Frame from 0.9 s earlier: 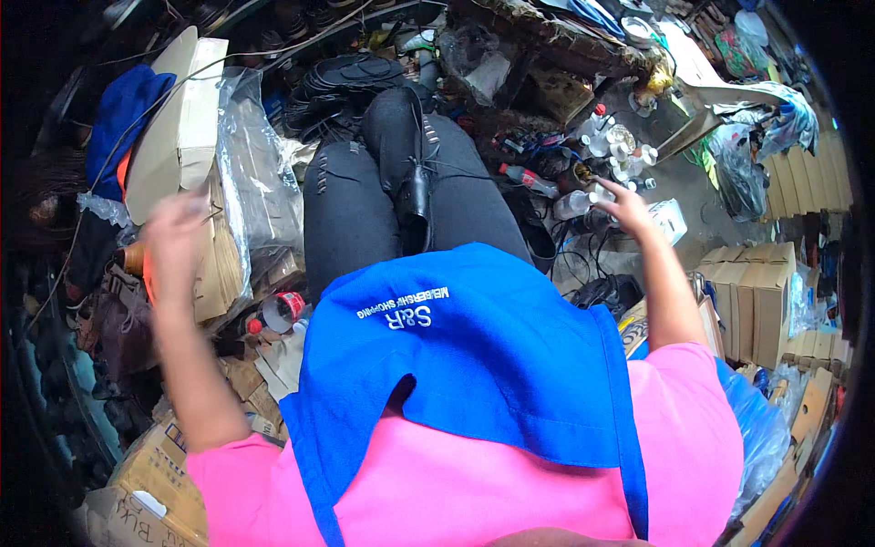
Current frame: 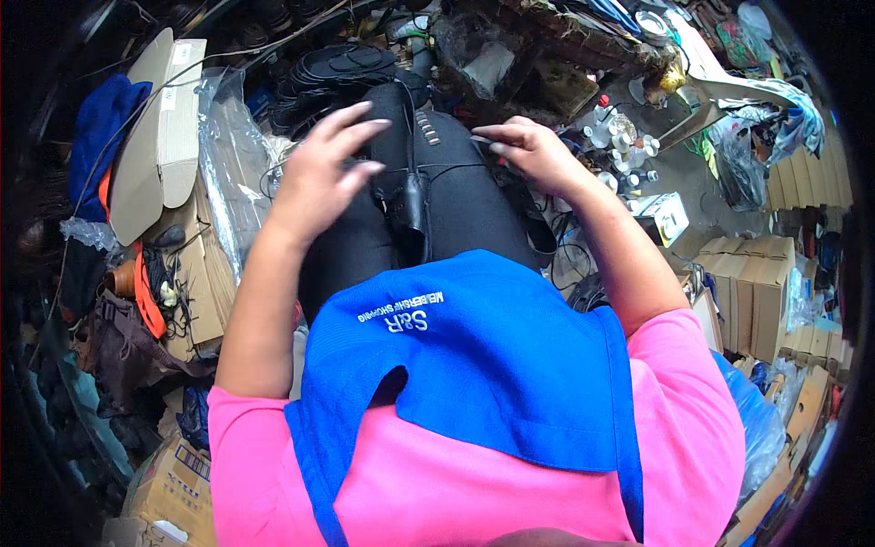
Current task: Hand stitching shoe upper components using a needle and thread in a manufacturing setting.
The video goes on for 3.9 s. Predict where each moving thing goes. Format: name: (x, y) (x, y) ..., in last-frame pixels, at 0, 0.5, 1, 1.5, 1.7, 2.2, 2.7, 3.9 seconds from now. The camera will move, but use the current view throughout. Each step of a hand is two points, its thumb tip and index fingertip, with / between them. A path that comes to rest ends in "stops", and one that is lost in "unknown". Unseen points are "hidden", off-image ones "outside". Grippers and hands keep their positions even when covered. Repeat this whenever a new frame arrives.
sewing needle with black thread: (481, 139) (438, 160) (434, 166) (426, 168) (424, 169) (426, 152) (428, 136) (463, 153)
left hand: (374, 169)/(381, 123) (409, 166)/(408, 111) (411, 169)/(406, 147) (411, 169)/(414, 163) (407, 171)/(417, 161) (395, 165)/(414, 152) (384, 169)/(372, 123) (392, 184)/(391, 170)
right hand: (494, 148)/(477, 133) (452, 163)/(450, 151) (451, 169)/(441, 157) (442, 171)/(440, 163) (449, 173)/(438, 165) (441, 180)/(442, 172) (431, 156)/(429, 149) (503, 87)/(506, 118)

